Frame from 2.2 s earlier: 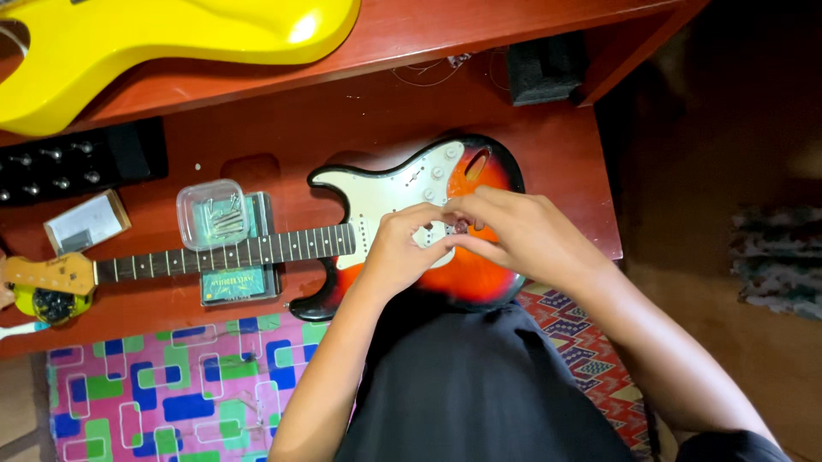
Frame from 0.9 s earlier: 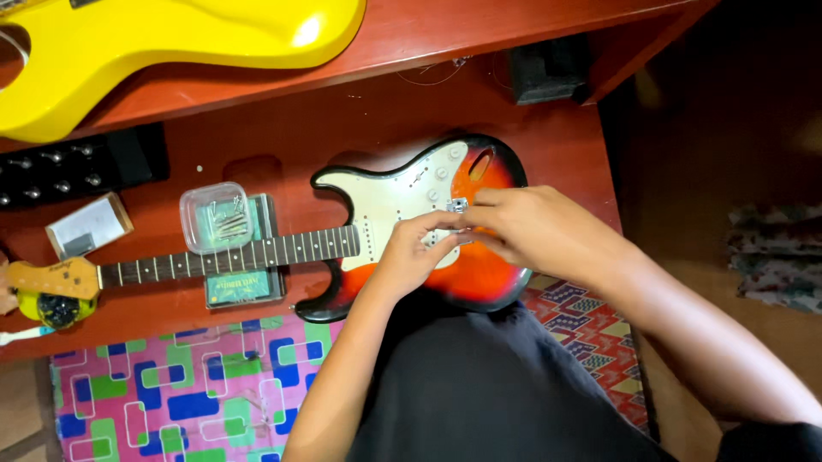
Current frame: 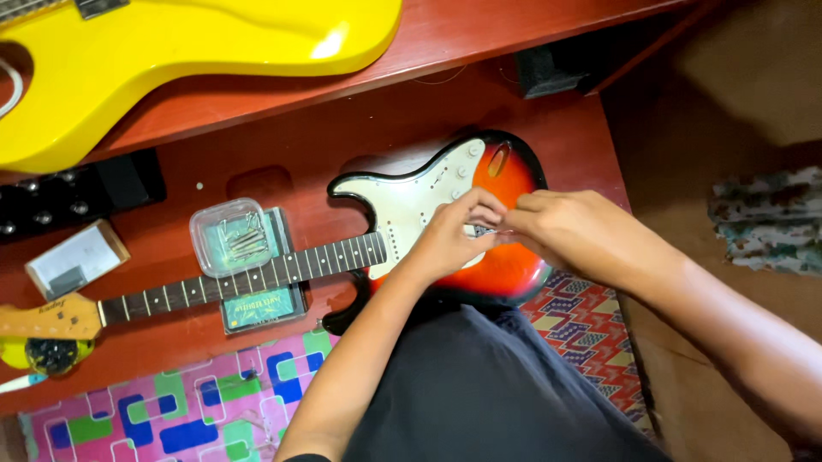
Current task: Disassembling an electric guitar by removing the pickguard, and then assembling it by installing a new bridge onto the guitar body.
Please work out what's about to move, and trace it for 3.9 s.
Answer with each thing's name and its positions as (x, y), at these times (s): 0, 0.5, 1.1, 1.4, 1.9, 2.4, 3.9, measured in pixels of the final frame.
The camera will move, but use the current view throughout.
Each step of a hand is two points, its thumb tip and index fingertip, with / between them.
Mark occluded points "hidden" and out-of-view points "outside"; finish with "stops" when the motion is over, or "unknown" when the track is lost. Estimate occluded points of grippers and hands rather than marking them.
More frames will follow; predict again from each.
small red-handled screwdriver: (498, 227) (504, 227) (515, 229) (506, 234) (502, 233) (499, 233) hidden
left hand: (504, 240)/(505, 209) (514, 240)/(520, 215) (514, 239)/(519, 217) (512, 234)/(516, 231) (502, 236)/(501, 236) (499, 250)/(508, 232) (506, 237)/(516, 230)
right hand: (520, 237)/(525, 235) (527, 239)/(528, 230) (534, 235)/(534, 223) (514, 238)/(524, 224) (492, 232)/(518, 228) (503, 238)/(525, 237) (524, 234)/(523, 223)

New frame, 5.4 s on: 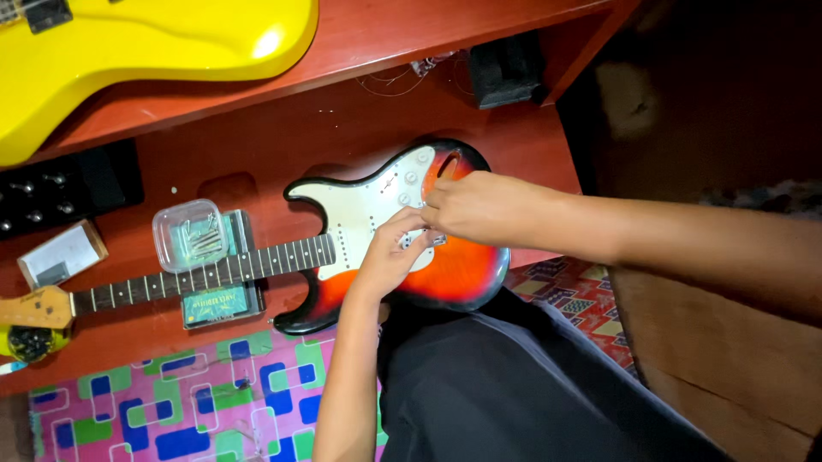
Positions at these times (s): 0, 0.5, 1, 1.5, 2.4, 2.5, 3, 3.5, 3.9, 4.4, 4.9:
small red-handled screwdriver: hidden hidden hidden (419, 236) (430, 227) (436, 227) (384, 245) (340, 261) (353, 258) (250, 275) (190, 311)
left hand: (438, 233)/(446, 225) (436, 231)/(441, 222) (430, 238)/(436, 241) (426, 239)/(436, 230) (438, 235)/(445, 223) (445, 235)/(443, 219) (426, 209)/(434, 201) (341, 275)/(344, 265) (354, 270)/(358, 260) (243, 288)/(255, 279) (178, 319)/(192, 313)
right hand: (443, 219)/(443, 218) (451, 228)/(437, 222) (444, 225)/(456, 236) (424, 239)/(457, 240) (452, 223)/(451, 220) (456, 220)/(459, 220) (430, 192)/(467, 196) (438, 231)/(437, 209) (438, 231)/(441, 207) (297, 244)/(294, 229) (207, 229)/(212, 230)

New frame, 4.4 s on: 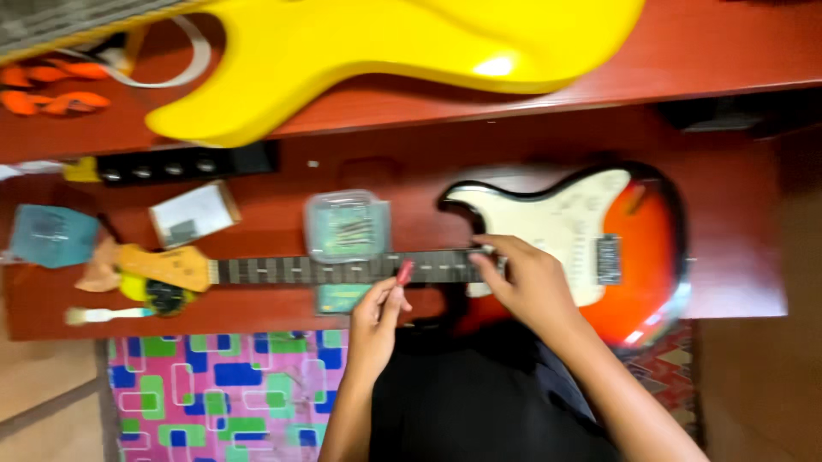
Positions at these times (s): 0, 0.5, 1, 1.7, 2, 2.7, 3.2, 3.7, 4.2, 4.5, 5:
small red-handled screwdriver: (403, 275) (344, 305) (321, 297) (308, 295) (365, 296) (519, 311) (492, 297) (537, 294) (643, 304) (742, 287) (698, 259)
left hand: (397, 289)/(406, 279) (333, 312)/(342, 305) (311, 307)/(318, 308) (296, 308)/(307, 312) (351, 306)/(363, 305) (511, 324)/(515, 322) (485, 312)/(490, 308) (525, 308)/(532, 304) (611, 317)/(621, 307) (593, 253)/(598, 240) (609, 248)/(611, 244)
right hand: (478, 261)/(474, 242) (358, 215)/(362, 216) (332, 216)/(341, 222) (341, 222)/(347, 228) (400, 259)/(396, 244) (619, 243)/(617, 236) (612, 248)/(611, 241) (601, 250)/(604, 241) (629, 312)/(617, 289) (754, 273)/(724, 276) (691, 248)/(681, 253)

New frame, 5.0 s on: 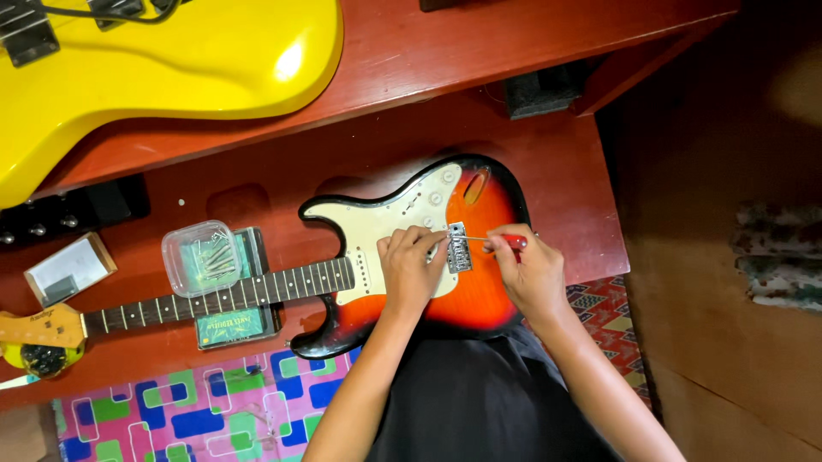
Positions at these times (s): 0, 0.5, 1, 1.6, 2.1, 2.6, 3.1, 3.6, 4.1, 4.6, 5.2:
small red-handled screwdriver: (503, 241) (501, 239) (490, 239) (470, 233) (472, 229) (471, 225) (456, 228) (472, 226) (471, 223) (466, 231) (459, 222)
left hand: (447, 242)/(446, 239) (443, 242)/(444, 239) (444, 245)/(445, 234) (477, 240)/(478, 227) (475, 236)/(476, 222) (469, 233)/(476, 216) (466, 240)/(466, 204) (478, 239)/(481, 220) (475, 236)/(481, 210) (467, 247)/(468, 222) (458, 231)/(466, 218)
right hand: (495, 233)/(491, 238) (492, 234)/(490, 239) (473, 237)/(476, 238) (467, 235)/(471, 237) (468, 242)/(468, 240) (471, 234)/(473, 224) (460, 230)/(465, 224) (470, 230)/(482, 229) (467, 235)/(465, 220) (477, 238)/(475, 234) (460, 224)/(473, 217)

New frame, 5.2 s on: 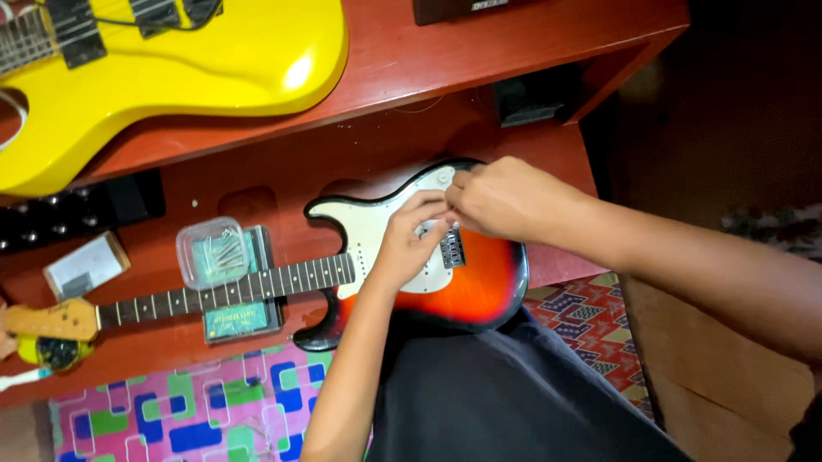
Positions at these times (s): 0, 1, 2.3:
right hand: (453, 213)/(465, 206) (449, 221)/(461, 209) (440, 216)/(454, 179)

